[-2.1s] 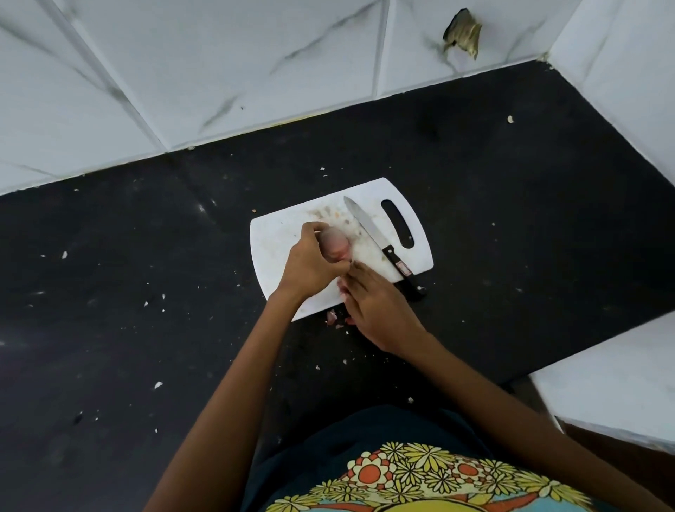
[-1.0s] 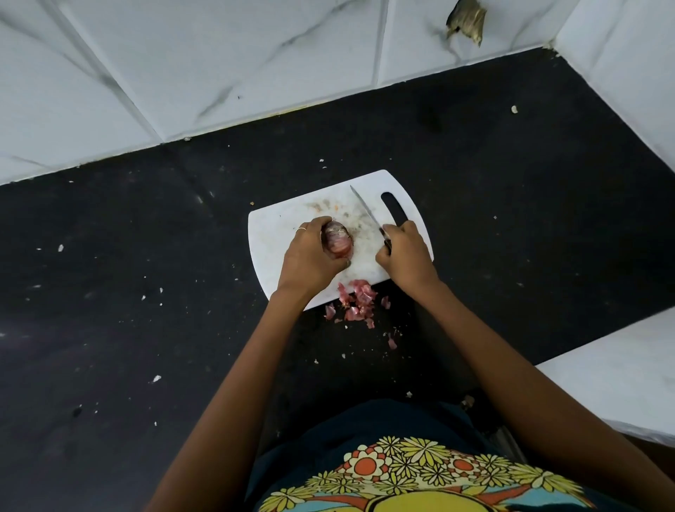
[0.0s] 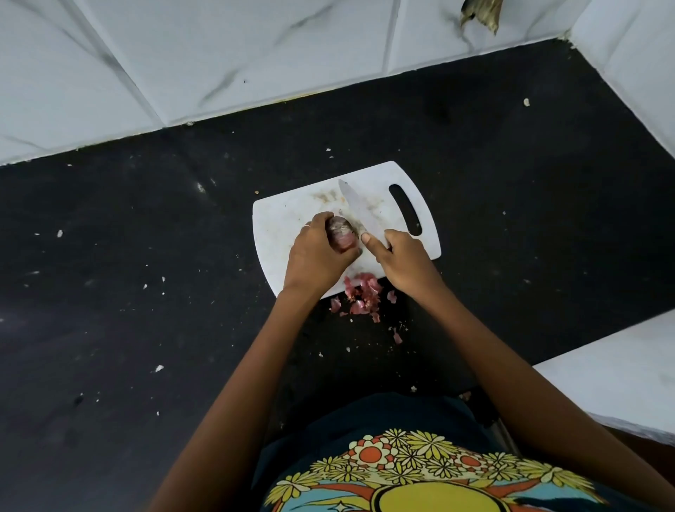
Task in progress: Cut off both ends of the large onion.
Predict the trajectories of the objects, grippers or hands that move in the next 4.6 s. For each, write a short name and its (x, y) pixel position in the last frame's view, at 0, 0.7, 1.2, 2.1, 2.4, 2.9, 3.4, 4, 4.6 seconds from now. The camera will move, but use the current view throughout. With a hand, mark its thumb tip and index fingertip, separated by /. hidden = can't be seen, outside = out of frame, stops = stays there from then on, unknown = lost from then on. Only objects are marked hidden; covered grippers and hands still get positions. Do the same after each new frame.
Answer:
large red onion: (342, 233) (343, 235) (346, 233) (343, 232) (344, 231) (343, 231) (331, 237) (337, 236) (336, 217)
black-handled knife: (379, 232) (368, 240) (365, 234) (366, 242) (365, 237) (368, 246) (397, 240) (372, 232) (393, 206)
onion root end slice: hidden hidden hidden hidden hidden (363, 236) (363, 236) (347, 234) (370, 208)
left hand: (359, 247)/(334, 213) (361, 251)/(342, 234) (363, 249)/(341, 229) (364, 248)/(343, 230) (363, 243)/(343, 232) (356, 238)/(342, 231) (344, 252)/(329, 214) (346, 255)/(329, 207) (366, 229)/(334, 201)
right hand: (364, 232)/(387, 256) (371, 255)/(371, 256) (375, 252)/(370, 247) (375, 262)/(370, 254) (372, 255)/(367, 246) (375, 267)/(371, 252) (377, 241)/(383, 250) (344, 235)/(353, 245) (377, 210)/(377, 223)

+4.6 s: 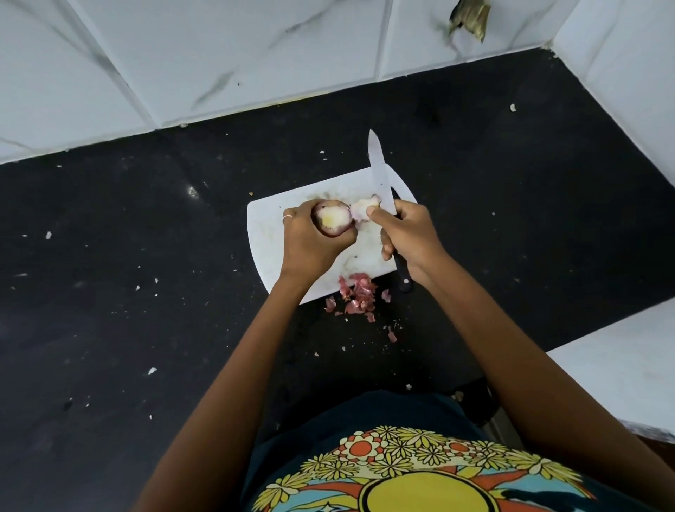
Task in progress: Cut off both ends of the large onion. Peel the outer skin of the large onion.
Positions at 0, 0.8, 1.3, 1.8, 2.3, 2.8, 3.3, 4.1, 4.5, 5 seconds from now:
large red onion: (331, 217) (333, 215) (341, 218) (340, 231) (341, 229) (341, 229) (344, 230) (346, 228) (334, 231) (332, 233)
black-handled knife: (387, 206) (380, 263) (380, 214) (376, 226) (372, 235) (370, 235) (374, 239) (371, 246) (391, 239) (387, 233)
onion root end slice: (365, 208) (362, 289) (372, 290) stops
left hand: (361, 228)/(329, 202) (334, 206)/(336, 205) (347, 220)/(341, 200) (359, 247)/(335, 207) (360, 244)/(336, 211) (360, 242)/(338, 213) (364, 239)/(341, 210) (364, 240)/(340, 209) (345, 245)/(329, 208) (345, 248)/(328, 218)
right hand: (372, 209)/(371, 223) (361, 281)/(369, 275) (365, 212)/(361, 214) (361, 228)/(356, 228) (374, 243)/(366, 250) (375, 257)/(371, 250) (379, 261)/(374, 254) (372, 271)/(371, 255) (386, 246)/(384, 245) (377, 241)/(389, 215)

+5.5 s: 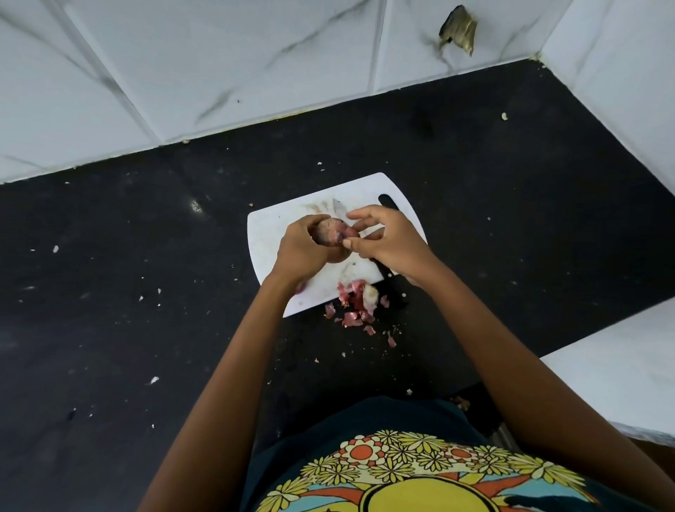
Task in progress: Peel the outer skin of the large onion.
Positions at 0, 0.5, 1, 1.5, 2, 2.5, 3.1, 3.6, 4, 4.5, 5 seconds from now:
large red onion: (331, 235) (327, 235) (325, 239) (328, 243) (333, 255) (335, 259) (330, 256) (326, 259) (329, 256) (337, 255) (328, 256)
onion stem end slice: (351, 234) (354, 229) (379, 221) (357, 293) (338, 335) stops
left hand: (348, 254)/(334, 223) (344, 252)/(327, 221) (333, 250)/(325, 224) (332, 249)/(332, 227) (333, 262)/(339, 239) (325, 236)/(343, 237) (322, 237)/(336, 233) (327, 231)/(340, 228) (328, 242)/(338, 221) (330, 241)/(339, 225) (322, 239)/(334, 227)
right hand: (345, 240)/(348, 214) (364, 219)/(351, 221) (371, 224)/(375, 212) (355, 293)/(358, 280) (360, 234)/(357, 220) (347, 229)/(345, 223) (359, 265)/(363, 270) (339, 242)/(335, 228) (342, 239)/(347, 232) (353, 227)/(350, 223) (343, 243)/(342, 232)

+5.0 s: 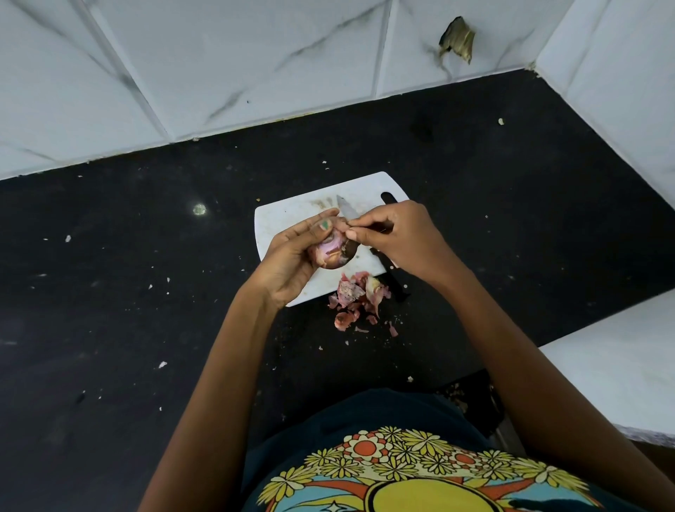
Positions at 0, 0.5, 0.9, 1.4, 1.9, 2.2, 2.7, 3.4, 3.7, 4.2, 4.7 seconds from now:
large red onion: (334, 245) (333, 236) (336, 239) (346, 247) (353, 234) (347, 239) (347, 245) (341, 246) (345, 254) (347, 252) (341, 240)
piece of onion skin: hidden (364, 228) (361, 284) (361, 284) (361, 284) (361, 284) (361, 284) hidden hidden hidden hidden
left hand: (329, 228)/(340, 217) (324, 219)/(337, 207) (328, 220)/(339, 209) (342, 230)/(346, 213) (338, 220)/(346, 227) (337, 220)/(339, 225) (339, 220)/(344, 225) (337, 219)/(340, 232) (343, 217)/(350, 232) (348, 260)/(348, 229) (348, 252)/(344, 217)
right hand: (350, 231)/(348, 222) (369, 232)/(368, 234) (367, 277)/(366, 262) (345, 278)/(323, 210) (337, 261)/(345, 202) (355, 223)/(351, 206) (365, 210)/(362, 211) (379, 220)/(374, 222) (344, 242)/(335, 223) (355, 222)/(354, 223) (374, 229)/(373, 227)

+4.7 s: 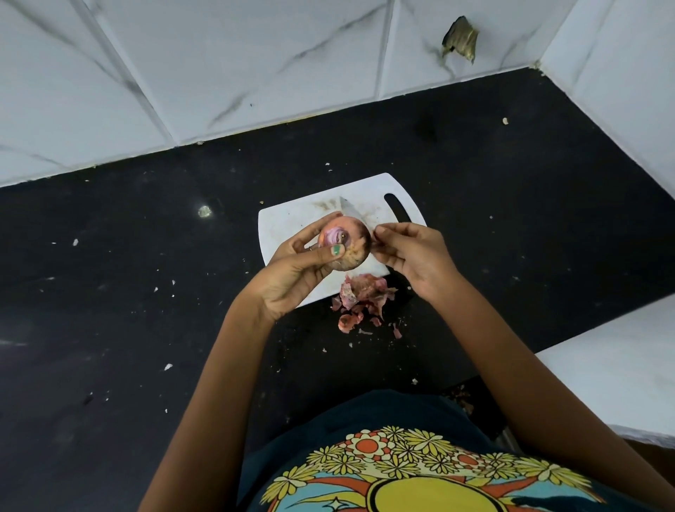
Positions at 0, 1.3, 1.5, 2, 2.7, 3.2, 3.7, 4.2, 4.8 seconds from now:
large red onion: (344, 243) (347, 238) (349, 240) (347, 247) (347, 253) (347, 256) (346, 258) (344, 259) (346, 251)
left hand: (351, 254)/(347, 219) (348, 252)/(346, 218) (350, 250)/(348, 218) (351, 257)/(352, 223) (353, 262)/(355, 226) (355, 267)/(360, 228) (356, 270)/(359, 230) (352, 270)/(356, 231) (347, 263)/(353, 224)
right hand: (377, 231)/(376, 229) (361, 227)/(370, 226) (362, 231)/(368, 223) (359, 239)/(360, 231) (367, 234)/(372, 242) (359, 248)/(361, 243) (358, 251)/(360, 243) (351, 258)/(358, 241) (365, 252)/(373, 248)

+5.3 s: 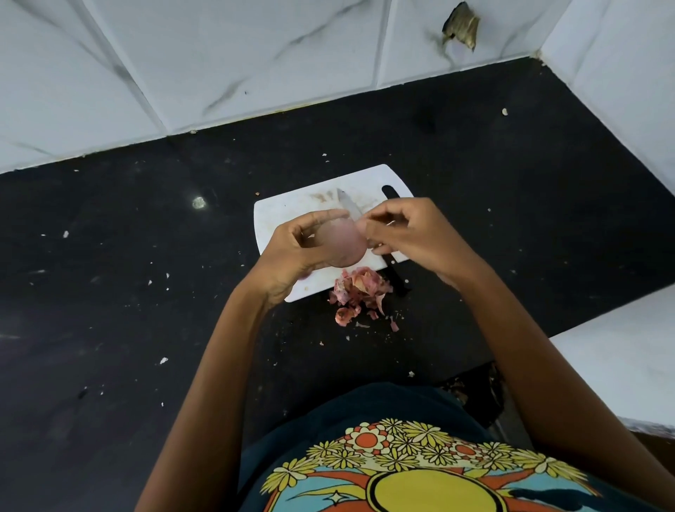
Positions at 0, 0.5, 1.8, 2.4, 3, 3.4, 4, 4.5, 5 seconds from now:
right hand: (360, 224)/(360, 223) (360, 240)/(352, 229) (367, 234)/(362, 231) (365, 233)/(369, 233) (353, 232)/(354, 225) (368, 235)/(359, 225) (358, 243)/(357, 235) (351, 241)/(355, 232) (356, 244)/(357, 235)

